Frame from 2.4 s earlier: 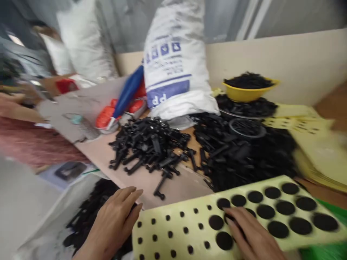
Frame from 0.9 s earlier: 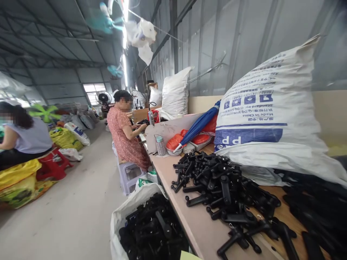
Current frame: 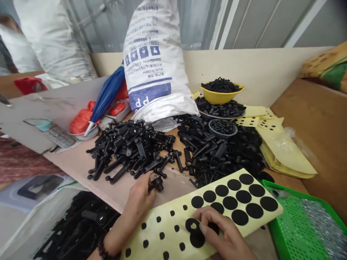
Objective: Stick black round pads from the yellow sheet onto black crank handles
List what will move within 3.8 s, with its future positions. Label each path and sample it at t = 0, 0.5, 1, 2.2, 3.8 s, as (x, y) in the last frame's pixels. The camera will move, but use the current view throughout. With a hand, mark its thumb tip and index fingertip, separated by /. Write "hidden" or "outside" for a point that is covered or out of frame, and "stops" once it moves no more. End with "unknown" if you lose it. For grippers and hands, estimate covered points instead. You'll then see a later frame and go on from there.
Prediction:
yellow sheet of black round pads: (201, 219) (199, 221) (199, 221) (199, 221) (185, 227)
black crank handle: (155, 183) (183, 213) (185, 209) (187, 211) hidden
black round pad: (192, 225) (203, 216) (196, 207) (195, 210) hidden
left hand: (151, 187)/(155, 173) (187, 215)/(185, 199) (187, 217)/(193, 204) (189, 214)/(199, 208) (130, 224)/(137, 209)
right hand: (199, 222)/(205, 234) (210, 213)/(214, 223) (206, 210)/(211, 218) (200, 211)/(206, 218) (208, 218)/(201, 224)

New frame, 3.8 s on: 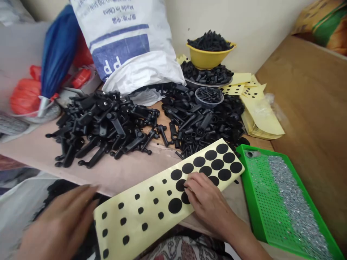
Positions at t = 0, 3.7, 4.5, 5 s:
yellow sheet of black round pads: (168, 199) (177, 184) stops
black crank handle: (163, 134) hidden (174, 169) (173, 173)
black round pad: (181, 186) hidden (183, 167) (183, 170)
right hand: (190, 186)/(184, 191) (255, 123)/(244, 115) (193, 165)/(198, 171) (191, 169)/(196, 174)

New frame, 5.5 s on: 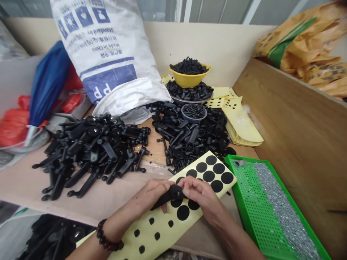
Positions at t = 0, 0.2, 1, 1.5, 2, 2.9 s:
left hand: (170, 183)/(179, 197) (168, 185)/(178, 196) (171, 189)/(178, 205) (170, 191)/(181, 195) (174, 198)/(183, 198) (175, 193)/(181, 196)

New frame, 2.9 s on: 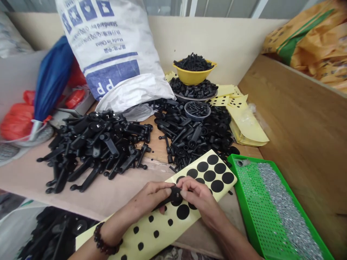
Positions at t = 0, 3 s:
yellow sheet of black round pads: (170, 208) (166, 223)
left hand: (176, 190)/(182, 193) (127, 238)/(133, 217)
right hand: (180, 193)/(186, 197) (196, 196)/(190, 197)

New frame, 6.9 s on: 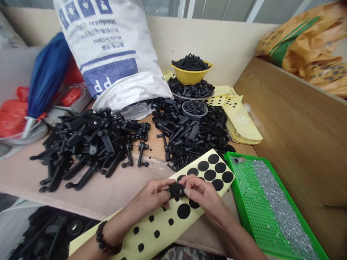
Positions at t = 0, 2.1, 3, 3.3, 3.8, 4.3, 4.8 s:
yellow sheet of black round pads: (168, 208) (162, 215) (161, 212) (160, 213) (164, 205) (170, 202) (178, 213)
black crank handle: (142, 154) (142, 154) (142, 154) (142, 154) (141, 149) (158, 171) (167, 189)
black round pad: (184, 211) (184, 211) (183, 209) (181, 211) (182, 216) (191, 197) (185, 189)
left hand: (176, 195)/(186, 189) (97, 224)/(103, 207) (187, 231)/(184, 211) (185, 230)/(183, 212) (146, 163)/(148, 157) (150, 175)/(159, 168) (159, 194)/(169, 194)
right hand: (184, 191)/(189, 195) (191, 208)/(185, 211) (191, 203)/(186, 207) (189, 208)/(188, 217) (193, 209)/(193, 218) (197, 194)/(201, 202) (190, 188)/(194, 194)

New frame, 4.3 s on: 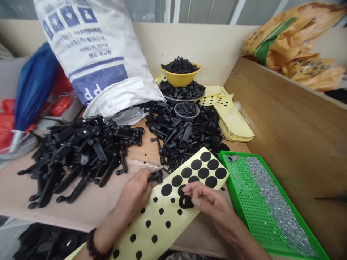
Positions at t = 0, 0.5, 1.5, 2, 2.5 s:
yellow sheet of black round pads: (165, 208) (174, 219) (175, 225) stops
black crank handle: (154, 177) (163, 195) (166, 203) stops
black round pad: (186, 201) (180, 194) (172, 203) stops
left hand: (145, 181)/(154, 174) (155, 201)/(165, 200) (159, 215)/(176, 200) (160, 212)/(177, 204) (160, 211)/(176, 204)
right hand: (191, 198)/(197, 206) (185, 193)/(190, 198) (179, 200)/(184, 205) (177, 202)/(183, 207) (177, 203)/(183, 207)

